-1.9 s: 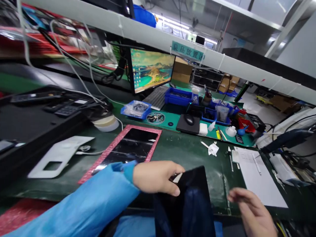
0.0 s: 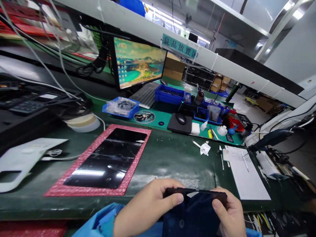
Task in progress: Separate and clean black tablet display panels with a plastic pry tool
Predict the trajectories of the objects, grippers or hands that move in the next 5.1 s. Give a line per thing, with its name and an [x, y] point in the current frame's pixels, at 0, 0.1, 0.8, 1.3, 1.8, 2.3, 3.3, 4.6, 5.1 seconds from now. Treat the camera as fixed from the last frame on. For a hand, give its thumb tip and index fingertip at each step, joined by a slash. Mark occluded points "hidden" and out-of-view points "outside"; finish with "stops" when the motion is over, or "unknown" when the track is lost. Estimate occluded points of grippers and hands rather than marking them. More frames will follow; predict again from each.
black tablet display panel with clear film: [193, 219] [192, 218] [190, 220] [190, 223] [190, 226] [188, 227] [190, 224] [180, 199] [182, 210]
small white tape strip: [193, 194] [193, 192] [191, 185] [193, 187] [195, 189] [194, 191] [215, 168] [207, 143] [208, 142]
left hand: [187, 197]/[185, 200] [188, 193]/[185, 197] [189, 185]/[187, 190] [190, 187]/[189, 191] [190, 191]/[190, 194] [190, 191]/[192, 193] [186, 187]/[188, 184] [170, 187]/[173, 188] [177, 183]/[177, 186]
right hand: [211, 198]/[211, 192] [210, 196]/[210, 192] [206, 188]/[203, 190] [211, 186]/[212, 179] [203, 185]/[199, 189] [204, 187]/[200, 194] [219, 166]/[217, 170] [206, 142]/[207, 142] [208, 162]/[201, 162]

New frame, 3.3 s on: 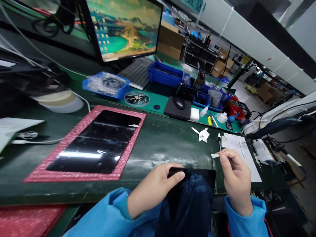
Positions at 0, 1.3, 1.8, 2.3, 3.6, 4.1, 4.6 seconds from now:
black tablet display panel with clear film: [188, 206] [178, 184] [180, 195] [183, 197] [192, 181] [196, 182] [193, 185]
small white tape strip: [216, 155] [206, 130] stops
left hand: [185, 173]/[186, 169] [168, 173]/[170, 173] [175, 169]/[175, 172] [171, 173]/[172, 159] [155, 196]/[150, 206] unknown
right hand: [221, 154]/[218, 157] [204, 129]/[206, 129] [208, 149]/[200, 149] [203, 173]/[197, 170] [221, 156]/[216, 152] [219, 161]/[212, 156] [214, 167]/[209, 161]

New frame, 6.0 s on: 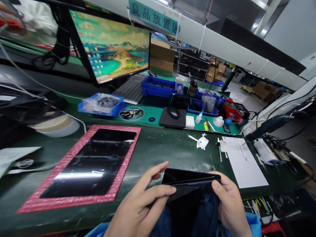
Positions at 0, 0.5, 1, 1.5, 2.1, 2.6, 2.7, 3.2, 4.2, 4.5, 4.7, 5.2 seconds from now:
black tablet display panel with clear film: [190, 208] [189, 208] [168, 205] [171, 216] [167, 217] [166, 217] [166, 217] [167, 215] [176, 211] [174, 205] [174, 203] [169, 200]
left hand: [165, 191]/[172, 193] [168, 190]/[170, 183] [151, 182]/[153, 192] [158, 188]/[156, 200] [159, 185]/[160, 190] [162, 183]/[161, 188] [163, 183]/[161, 188] [164, 183]/[159, 193] [162, 195]/[163, 201] [161, 191]/[159, 198] [159, 191]/[157, 198] [152, 191]/[153, 196]
right hand: [211, 179]/[205, 174] [209, 183]/[204, 176] [210, 194]/[195, 184] [197, 195]/[189, 193] [195, 181]/[188, 185] [193, 181]/[187, 187] [193, 182]/[187, 187] [191, 192]/[188, 196] [181, 192]/[191, 195] [195, 180]/[197, 182] [212, 150]/[213, 153] [203, 126]/[206, 124]

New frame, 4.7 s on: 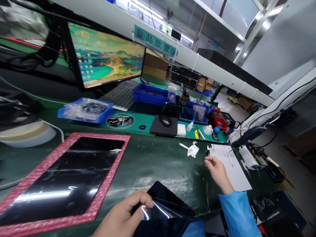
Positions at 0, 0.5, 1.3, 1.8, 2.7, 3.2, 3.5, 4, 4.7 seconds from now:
black tablet display panel with clear film: [164, 215] [159, 212] [152, 230] outside outside [158, 236] [159, 232] [162, 222] [162, 220]
yellow lighter: [197, 134] [196, 133] [194, 177] [188, 197] [188, 204] [188, 204] [187, 202] stops
left hand: [149, 204]/[145, 212] [141, 205]/[141, 210] [141, 208]/[145, 212] [144, 211]/[148, 218] [147, 213]/[151, 221] [147, 213]/[151, 221] [149, 212]/[154, 221] [145, 215]/[160, 218] [146, 217]/[162, 219]
right hand: [202, 158]/[203, 161] [193, 135]/[196, 133] [195, 177]/[193, 178] [189, 196]/[183, 196] [183, 205]/[182, 205] [182, 206]/[184, 206] [180, 204]/[183, 205] [178, 202]/[177, 197] [180, 199]/[182, 205]

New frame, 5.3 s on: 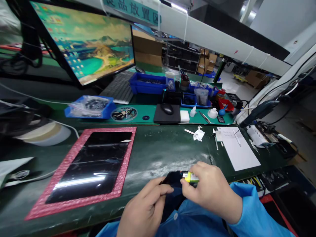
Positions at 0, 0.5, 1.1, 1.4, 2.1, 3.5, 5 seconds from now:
black tablet display panel with clear film: [174, 194] [173, 195] [167, 198] [166, 198] [167, 201] [161, 213] [158, 211]
yellow lighter: [192, 178] [192, 177] [214, 161] [210, 162] [208, 163] [208, 166] [204, 162]
left hand: [159, 191]/[172, 192] [158, 190]/[170, 192] [151, 178]/[151, 184] [155, 175]/[152, 182] [154, 175]/[153, 183] [143, 190]/[143, 197] [146, 186]/[147, 190]
right hand: [188, 177]/[192, 181] [189, 177]/[194, 182] [210, 161]/[209, 165] [207, 161]/[206, 167] [206, 164]/[205, 168] [205, 168]/[205, 170] [199, 160]/[201, 157]

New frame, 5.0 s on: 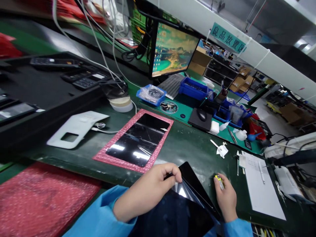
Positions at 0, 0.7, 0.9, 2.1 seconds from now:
black tablet display panel with clear film: [182, 209] [187, 201] hidden hidden
yellow lighter: [219, 182] [217, 178] [211, 173] [198, 142]
left hand: [177, 179]/[175, 183] [185, 176]/[188, 166] unknown
right hand: [215, 177]/[216, 175] [213, 175]/[213, 172] [209, 171]/[209, 167] [199, 150]/[201, 149]

